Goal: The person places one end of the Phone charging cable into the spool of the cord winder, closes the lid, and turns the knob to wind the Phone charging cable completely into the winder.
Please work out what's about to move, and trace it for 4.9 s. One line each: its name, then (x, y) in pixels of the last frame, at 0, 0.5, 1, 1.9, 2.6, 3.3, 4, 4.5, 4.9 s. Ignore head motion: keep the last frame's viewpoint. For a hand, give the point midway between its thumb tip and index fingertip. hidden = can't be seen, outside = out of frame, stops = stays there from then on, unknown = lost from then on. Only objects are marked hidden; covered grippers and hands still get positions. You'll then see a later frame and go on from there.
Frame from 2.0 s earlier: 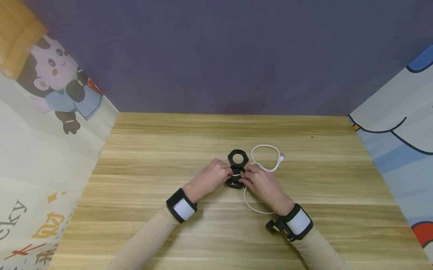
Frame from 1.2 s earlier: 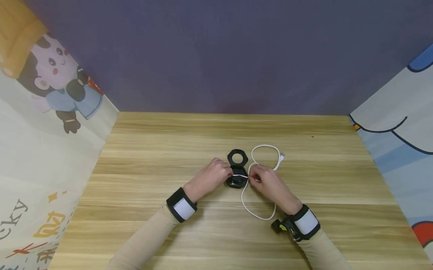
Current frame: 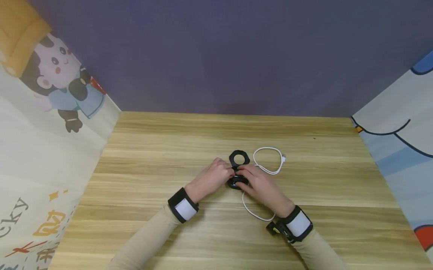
black octagonal cord winder: (237, 176) (235, 176) (235, 176) (234, 176) (234, 175) (233, 176) (232, 175) (236, 175) (241, 169)
white phone charging cable: (256, 165) (256, 165) (256, 165) (257, 165) (257, 165) (256, 165) (256, 165) (243, 190) (251, 172)
right hand: (239, 179) (236, 181) (236, 182) (237, 182) (237, 182) (237, 181) (237, 181) (238, 166) (240, 149)

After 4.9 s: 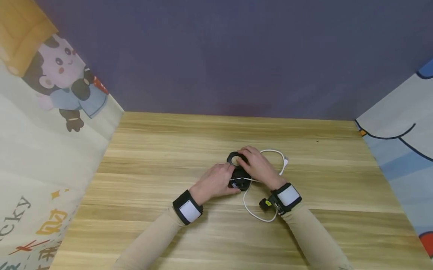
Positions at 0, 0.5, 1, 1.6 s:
black octagonal cord winder: (239, 176) (243, 170) stops
white phone charging cable: (250, 181) (253, 173) stops
left hand: (238, 182) (241, 175) stops
right hand: (239, 156) (240, 150) (241, 145) (244, 141)

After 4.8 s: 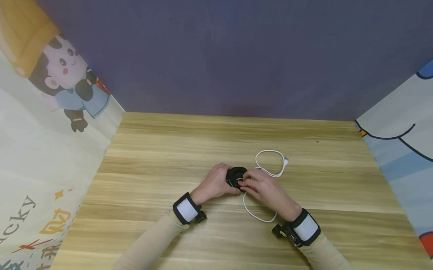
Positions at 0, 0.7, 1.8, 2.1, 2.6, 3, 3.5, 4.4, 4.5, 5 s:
white phone charging cable: (244, 195) (244, 198) (244, 198) (244, 198) (244, 199) (243, 198) (244, 198) (249, 185) stops
left hand: (239, 182) (239, 182) (238, 184) (238, 183) (232, 181) (231, 180) (244, 182) stops
right hand: (243, 189) (242, 192) (242, 193) (243, 193) (242, 192) (243, 192) (245, 193) (253, 182) stops

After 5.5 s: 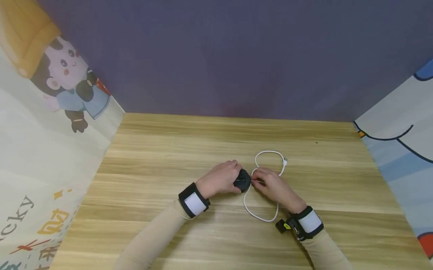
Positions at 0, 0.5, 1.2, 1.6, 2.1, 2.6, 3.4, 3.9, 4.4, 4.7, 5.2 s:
black octagonal cord winder: (242, 180) (242, 180) (239, 179) (239, 179) (239, 180) (239, 180) (239, 179) (243, 174) (244, 169) (245, 166) (246, 162)
white phone charging cable: (252, 181) (253, 181) (254, 181) (254, 181) (254, 181) (254, 181) (243, 198) (243, 195) (240, 191) (240, 188) (240, 184)
left hand: (243, 184) (243, 184) (242, 183) (241, 182) (241, 183) (241, 181) (232, 182) (234, 178) (235, 173) (235, 170) (234, 165)
right hand: (254, 182) (252, 180) (245, 182) (245, 182) (245, 183) (244, 182) (241, 181) (244, 177) (246, 171) (247, 168) (248, 163)

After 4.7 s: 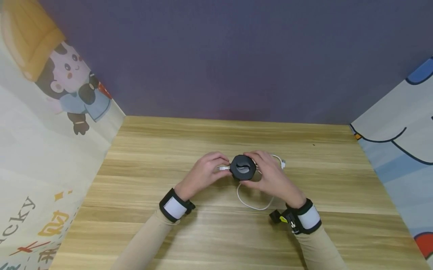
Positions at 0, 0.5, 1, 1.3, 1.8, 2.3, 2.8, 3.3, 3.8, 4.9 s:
black octagonal cord winder: (243, 167) (244, 163) (246, 163) (247, 163) (251, 161) (255, 161) (256, 161) (256, 161) (258, 161) (248, 161)
white phone charging cable: (238, 188) (238, 184) (238, 183) (238, 182) (240, 179) (237, 159) (236, 159) (235, 159) (235, 160) (229, 161)
left hand: (233, 171) (233, 166) (231, 166) (230, 165) (223, 163) (216, 162) (210, 161) (207, 161) (203, 162) (214, 171)
right hand: (245, 169) (246, 164) (248, 165) (249, 164) (254, 164) (257, 163) (258, 163) (259, 163) (261, 163) (251, 163)

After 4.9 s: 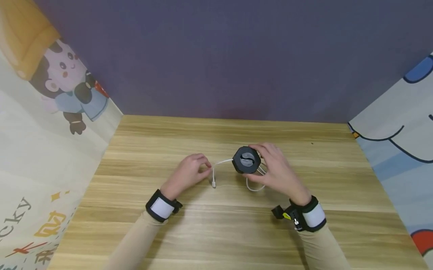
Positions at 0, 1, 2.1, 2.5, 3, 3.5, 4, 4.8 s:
black octagonal cord winder: (246, 160) (240, 163) (245, 162) (246, 162) (248, 161) (250, 160) (250, 161) (257, 158)
white phone charging cable: (227, 160) (225, 163) (225, 162) (224, 162) (222, 161) (221, 160) stops
left hand: (212, 171) (228, 166) (221, 165) (219, 165) (214, 164) (210, 164) (208, 164) (199, 163)
right hand: (249, 162) (243, 165) (248, 164) (249, 165) (251, 164) (252, 163) (253, 163) (260, 160)

